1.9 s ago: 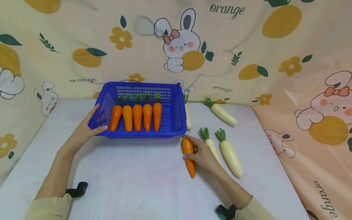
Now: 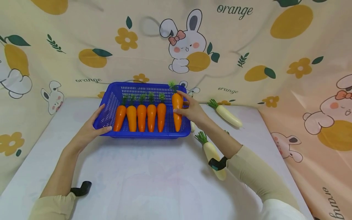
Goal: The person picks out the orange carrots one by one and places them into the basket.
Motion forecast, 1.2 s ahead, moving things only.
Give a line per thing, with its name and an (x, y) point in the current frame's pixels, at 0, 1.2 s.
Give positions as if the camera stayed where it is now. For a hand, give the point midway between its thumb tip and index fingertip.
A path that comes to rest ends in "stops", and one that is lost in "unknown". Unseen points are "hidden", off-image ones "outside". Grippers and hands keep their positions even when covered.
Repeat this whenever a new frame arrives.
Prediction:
orange carrot with green top: (178, 111) (171, 115)

